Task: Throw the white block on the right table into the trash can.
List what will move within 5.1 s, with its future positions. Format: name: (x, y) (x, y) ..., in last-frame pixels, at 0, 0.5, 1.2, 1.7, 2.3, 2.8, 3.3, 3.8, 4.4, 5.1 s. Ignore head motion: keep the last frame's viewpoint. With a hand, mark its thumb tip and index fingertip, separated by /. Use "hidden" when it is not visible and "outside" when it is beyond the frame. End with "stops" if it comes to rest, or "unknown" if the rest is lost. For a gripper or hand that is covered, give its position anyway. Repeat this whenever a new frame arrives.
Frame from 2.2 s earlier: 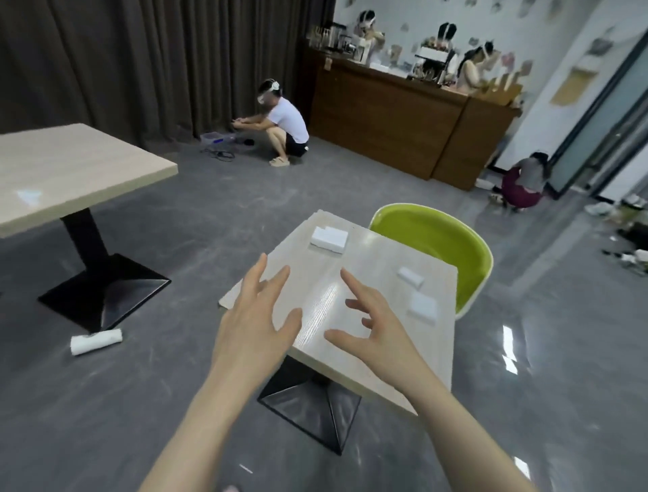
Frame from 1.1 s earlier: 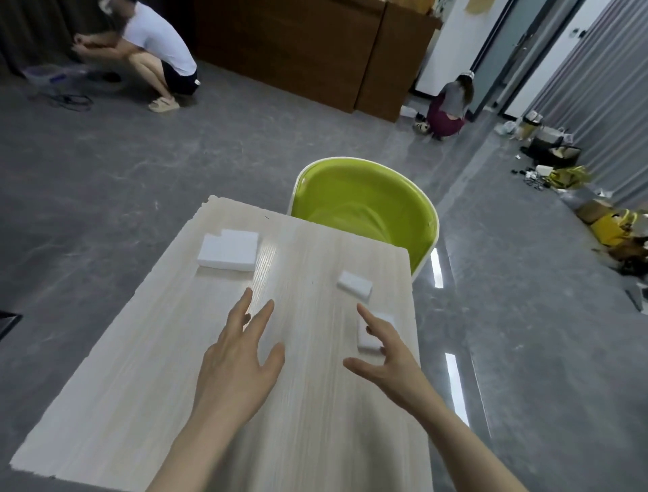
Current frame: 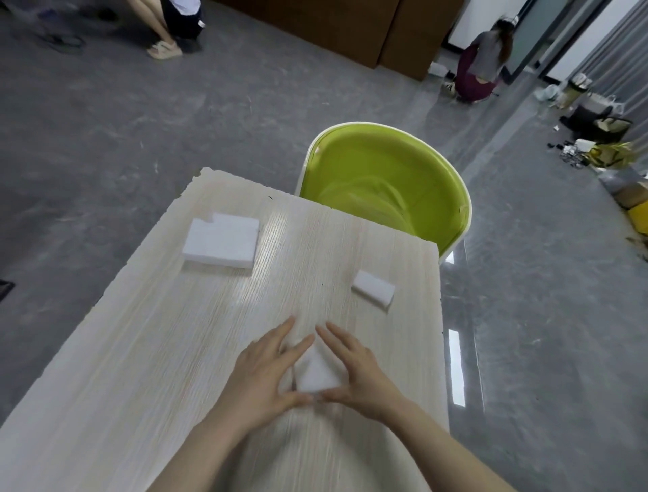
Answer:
square white foam block: (318, 367) (307, 357) (242, 346) outside hidden hidden hidden hidden hidden hidden
small rectangular white foam block: (374, 288) (370, 287) (321, 308) outside hidden hidden hidden hidden hidden hidden
left hand: (322, 404)/(315, 330) (308, 401)/(315, 351) (250, 395)/(237, 341) outside unknown
right hand: (311, 397)/(318, 325) (367, 305)/(367, 270) (334, 334)/(315, 301) outside unknown

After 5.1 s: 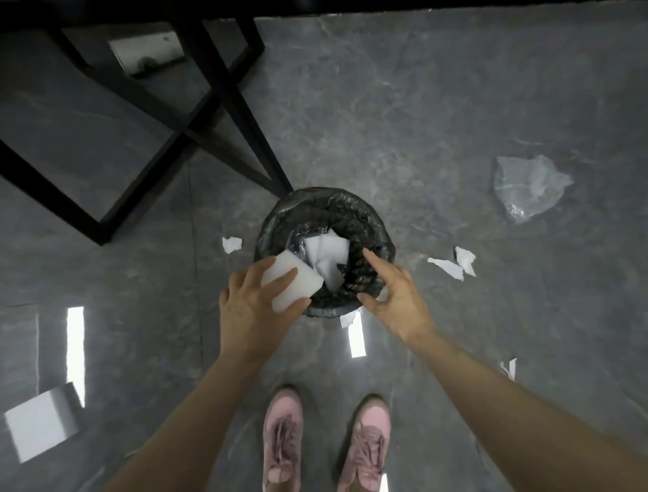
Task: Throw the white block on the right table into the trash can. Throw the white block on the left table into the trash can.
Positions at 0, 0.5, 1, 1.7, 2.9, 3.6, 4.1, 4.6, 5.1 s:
square white foam block: (292, 281) (331, 265) stops
left hand: (306, 300)/(292, 276) (351, 284)/(331, 232) unknown
right hand: (359, 296)/(365, 249) (383, 292)/(392, 236) unknown

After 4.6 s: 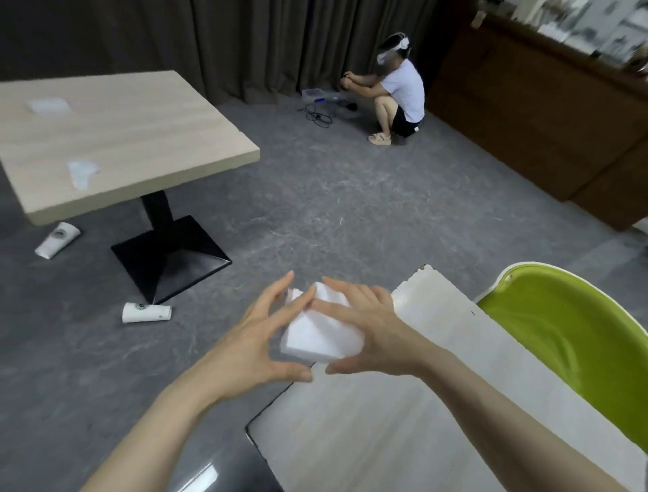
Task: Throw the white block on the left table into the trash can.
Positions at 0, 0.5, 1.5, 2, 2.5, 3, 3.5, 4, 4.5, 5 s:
large notched white foam block: (322, 325) outside outside outside outside outside hidden hidden hidden hidden
torn white paper scrap: (82, 173) (82, 173) (82, 173) (71, 173) outside outside hidden hidden hidden hidden
left hand: (315, 378)/(318, 288) (7, 340)/outside outside outside outside outside unknown
right hand: (323, 369)/(305, 297) (37, 340)/outside (67, 186)/(55, 155) (48, 181)/(58, 163) outside outside unknown

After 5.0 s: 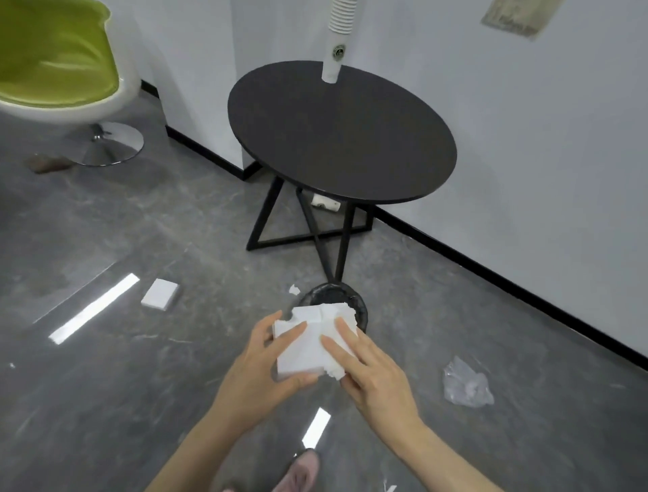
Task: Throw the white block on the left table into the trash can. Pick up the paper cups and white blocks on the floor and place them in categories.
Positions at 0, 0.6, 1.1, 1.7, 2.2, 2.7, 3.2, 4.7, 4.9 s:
large notched white foam block: (309, 342) (323, 301) (333, 322) (345, 321) (345, 321) hidden hidden hidden hidden
torn white paper scrap: (340, 335) (339, 302) hidden hidden hidden hidden hidden hidden hidden
left hand: (315, 379)/(304, 322) (324, 311)/(318, 283) (310, 316)/(314, 301) (359, 296)/(367, 274) (579, 462)/(629, 433) unknown
right hand: (341, 374)/(322, 337) (335, 329)/(331, 298) (341, 334)/(341, 317) (372, 318)/(387, 295) outside unknown

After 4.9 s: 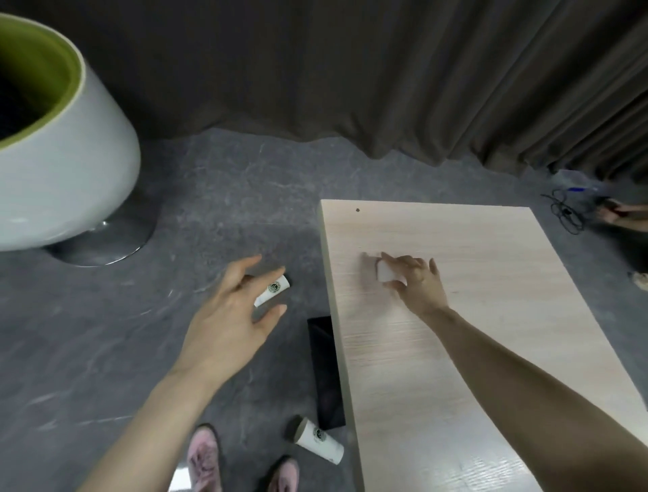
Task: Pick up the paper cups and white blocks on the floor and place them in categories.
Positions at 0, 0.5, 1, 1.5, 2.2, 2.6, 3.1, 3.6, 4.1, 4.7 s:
small ragged white foam block: (391, 271) (310, 319) (199, 394) (164, 473) (226, 436) (227, 442) (143, 468) outside hidden hidden
white paper cup with green logo: (319, 440) (319, 440) (319, 440) (319, 440) (319, 440) (313, 439) (243, 461) outside hidden hidden
left hand: (284, 304)/(285, 264) (302, 340)/(303, 287) (207, 406)/(206, 374) (167, 489)/(173, 460) (231, 441)/(232, 426) (231, 446)/(231, 433) (152, 471)/(148, 452) outside unknown
right hand: (388, 282)/(383, 253) (312, 332)/(310, 267) (238, 426)/(237, 353) outside/(252, 464) (293, 456)/(293, 417) (292, 445)/(296, 411) (222, 477)/(236, 426) outside unknown

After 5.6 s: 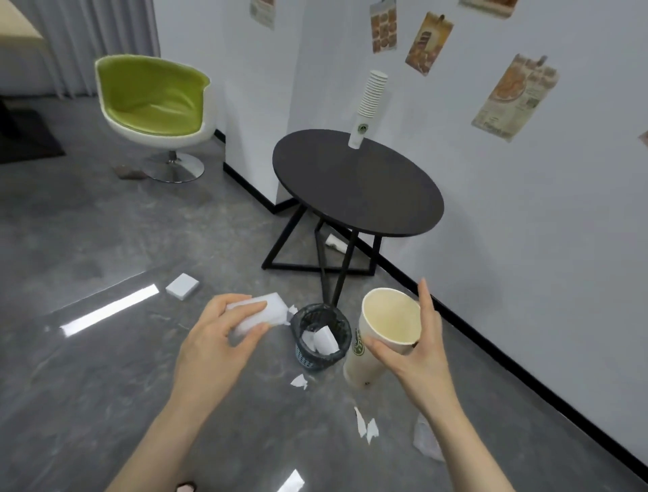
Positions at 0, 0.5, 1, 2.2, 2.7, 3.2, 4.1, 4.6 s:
small ragged white foam block: (258, 313) (240, 154) (284, 97) (321, 63) (321, 67) (328, 69) (332, 188) (328, 270)
white paper cup with green logo: (381, 336) (325, 155) (340, 99) (381, 34) (377, 68) (373, 66) hidden hidden
left hand: (264, 327)/(267, 307) (243, 164)/(247, 154) (285, 105)/(288, 96) (322, 67)/(324, 63) (321, 72)/(323, 67) (328, 74)/(331, 69) (327, 184)/(344, 179) (308, 221)/(323, 221)
right hand: (364, 340)/(422, 277) (320, 155)/(362, 128) (336, 95)/(369, 77) (379, 17)/(394, 23) (372, 65)/(392, 63) (371, 70)/(392, 67) (330, 201)/(344, 189) (318, 277)/(344, 270)

